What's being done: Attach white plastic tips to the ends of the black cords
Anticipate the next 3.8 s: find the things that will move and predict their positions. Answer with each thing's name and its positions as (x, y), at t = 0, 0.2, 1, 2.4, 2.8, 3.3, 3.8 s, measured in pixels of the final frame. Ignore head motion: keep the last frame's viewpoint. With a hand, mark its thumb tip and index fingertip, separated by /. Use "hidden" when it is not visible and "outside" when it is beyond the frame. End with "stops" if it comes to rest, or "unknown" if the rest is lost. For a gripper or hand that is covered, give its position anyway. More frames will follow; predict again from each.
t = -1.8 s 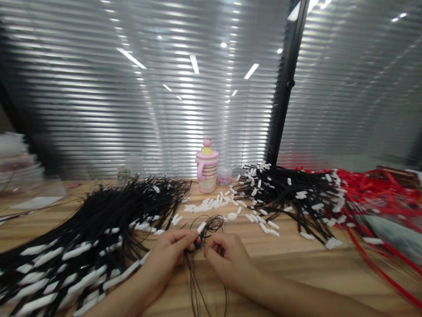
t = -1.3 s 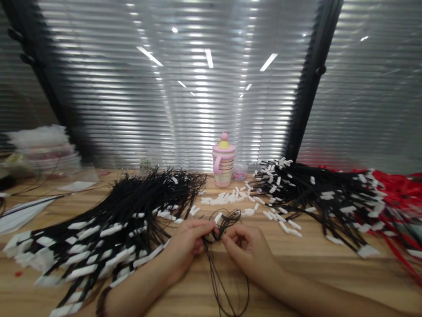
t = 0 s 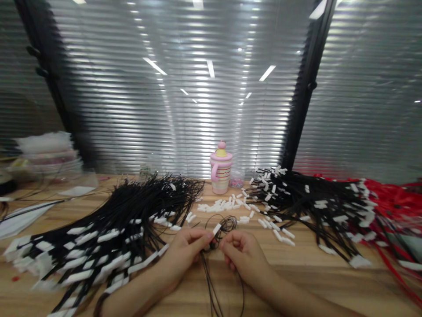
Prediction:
coiled black cord with white tip: (219, 233) (219, 233) (194, 213) (219, 238) (215, 238) (217, 240) (219, 235)
left hand: (216, 232)/(216, 244) (217, 235)/(217, 250) (189, 201)/(192, 210) (222, 245)/(220, 256) (222, 242)/(219, 253) (222, 246)/(219, 252) (216, 236)/(211, 242)
right hand: (221, 244)/(222, 250) (221, 244)/(223, 251) (214, 263)/(214, 263) (228, 251)/(216, 236) (222, 241)/(224, 241) (221, 242)/(225, 241) (222, 296)/(214, 305)

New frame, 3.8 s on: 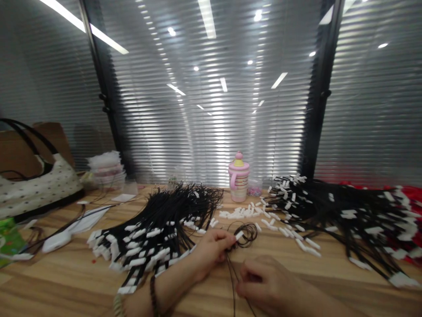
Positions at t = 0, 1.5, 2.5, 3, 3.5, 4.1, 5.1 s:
left hand: (240, 238)/(235, 245) (233, 230)/(232, 235) (234, 229)/(232, 236) (237, 234)/(238, 242) stops
right hand: (248, 292)/(242, 300) (245, 253)/(245, 266) (246, 251)/(245, 266) (245, 250)/(246, 264) (244, 248)/(245, 262) (243, 250)/(245, 265) (242, 246)/(245, 254)

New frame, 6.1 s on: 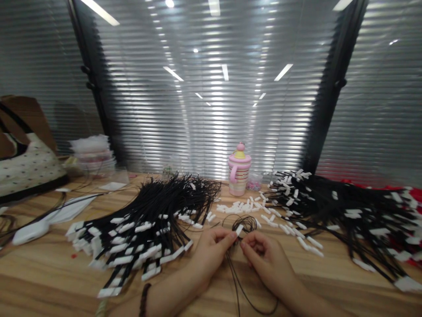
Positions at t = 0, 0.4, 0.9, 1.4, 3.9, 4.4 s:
left hand: (240, 233)/(239, 241) (237, 229)/(238, 240) (237, 230)/(239, 239) (240, 232)/(240, 241) (235, 231)/(234, 241) (233, 232)/(230, 241)
right hand: (242, 244)/(242, 250) (242, 242)/(244, 251) (243, 241)/(244, 249) (244, 242)/(243, 249) outside (240, 254)/(240, 267)

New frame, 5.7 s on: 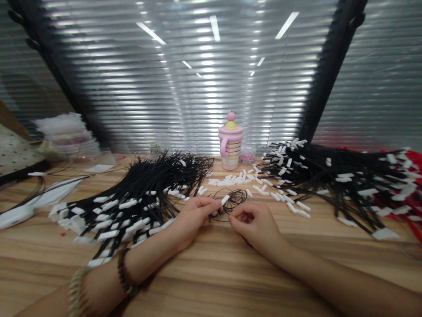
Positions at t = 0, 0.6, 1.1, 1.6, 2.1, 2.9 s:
coiled black cord with white tip: (229, 203) (229, 200) (229, 200) (225, 198) (215, 189) (216, 212)
left hand: (224, 201)/(223, 211) (226, 203)/(227, 209) (227, 205)/(229, 214) (219, 199)/(220, 206) (200, 179)/(198, 185) (216, 191)/(214, 206)
right hand: (232, 220)/(231, 223) (229, 214)/(227, 221) (230, 216)/(227, 223) (226, 215)/(225, 217) (225, 220)/(225, 223) (256, 185)/(254, 180)

